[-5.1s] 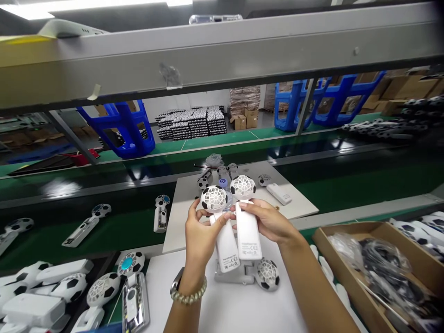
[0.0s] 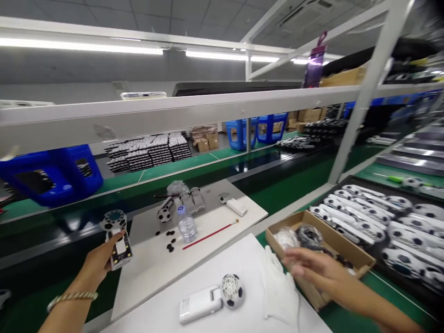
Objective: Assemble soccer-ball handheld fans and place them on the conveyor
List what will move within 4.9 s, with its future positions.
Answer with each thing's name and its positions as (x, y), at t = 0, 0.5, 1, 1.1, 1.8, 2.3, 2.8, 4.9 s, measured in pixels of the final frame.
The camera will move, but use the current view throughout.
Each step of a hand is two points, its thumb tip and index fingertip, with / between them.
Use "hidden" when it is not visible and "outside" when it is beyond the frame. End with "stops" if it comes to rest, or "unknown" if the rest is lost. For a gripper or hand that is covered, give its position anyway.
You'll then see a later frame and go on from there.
soccer-ball handheld fan: (118, 240) (205, 259) (190, 253) (190, 254) (188, 251) (177, 256) (180, 254) hidden
soccer-ball handheld fan: hidden (233, 236) (218, 245) (219, 244) (217, 237) (214, 242) (227, 235) (277, 189)
left hand: (136, 232)/(129, 235) (204, 245)/(219, 246) (193, 237)/(196, 237) (194, 237)/(196, 237) (204, 247)/(198, 236) (202, 248)/(192, 240) (167, 240)/(175, 234) unknown
right hand: (295, 270)/(281, 256) (232, 208)/(217, 219) (213, 228)/(208, 230) (211, 229)/(205, 231) (203, 249)/(202, 233) (202, 261)/(198, 243) (224, 211)/(213, 218) unknown

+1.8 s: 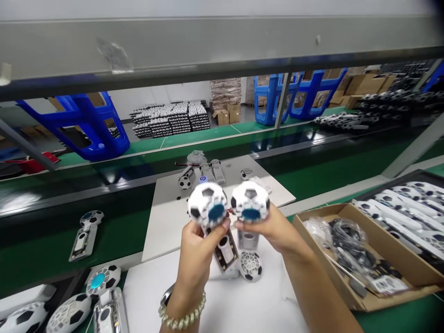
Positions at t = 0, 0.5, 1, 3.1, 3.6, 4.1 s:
soccer-ball handheld fan: (215, 225) (205, 229) (207, 225) hidden (320, 150) (328, 173)
soccer-ball handheld fan: (250, 215) (247, 220) (257, 213) (350, 168) stops
left hand: (234, 223)/(226, 209) (231, 224)/(219, 213) (192, 208)/(200, 202) unknown
right hand: (233, 225)/(231, 207) (231, 237)/(226, 218) (258, 187)/(245, 192) unknown

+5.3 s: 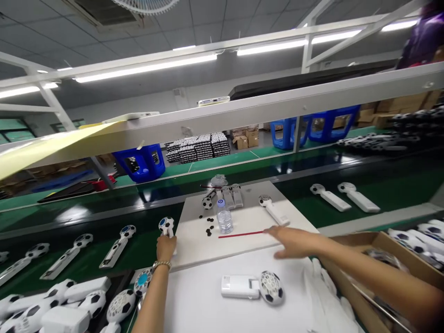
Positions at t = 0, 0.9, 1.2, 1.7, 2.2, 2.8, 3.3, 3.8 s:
soccer-ball handheld fan: (253, 288) (276, 217) (261, 193) (254, 234) (253, 236) (256, 237) (274, 248) (280, 252)
soccer-ball handheld fan: hidden (203, 226) (206, 227) (221, 235) (229, 236) (228, 236) (216, 252) (227, 265)
right hand: (277, 257)/(264, 232) (340, 191)/(282, 199) (270, 177)/(258, 176) (246, 215)/(243, 215) (246, 216)/(243, 218) (255, 203)/(243, 213) (256, 219)/(252, 233) (295, 219)/(276, 249)

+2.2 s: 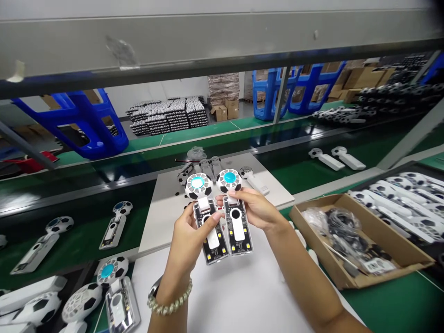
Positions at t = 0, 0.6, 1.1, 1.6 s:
soccer-ball handheld fan: (235, 213) (239, 214) (256, 221) (266, 229)
soccer-ball handheld fan: (207, 217) (206, 219) (190, 241) (204, 262)
left hand: (221, 212)/(213, 201) (200, 203)/(211, 200) (171, 208)/(199, 207) (191, 292)/(226, 228)
right hand: (228, 192)/(224, 195) (238, 176)/(224, 189) (238, 194)/(234, 209) (284, 191)/(262, 228)

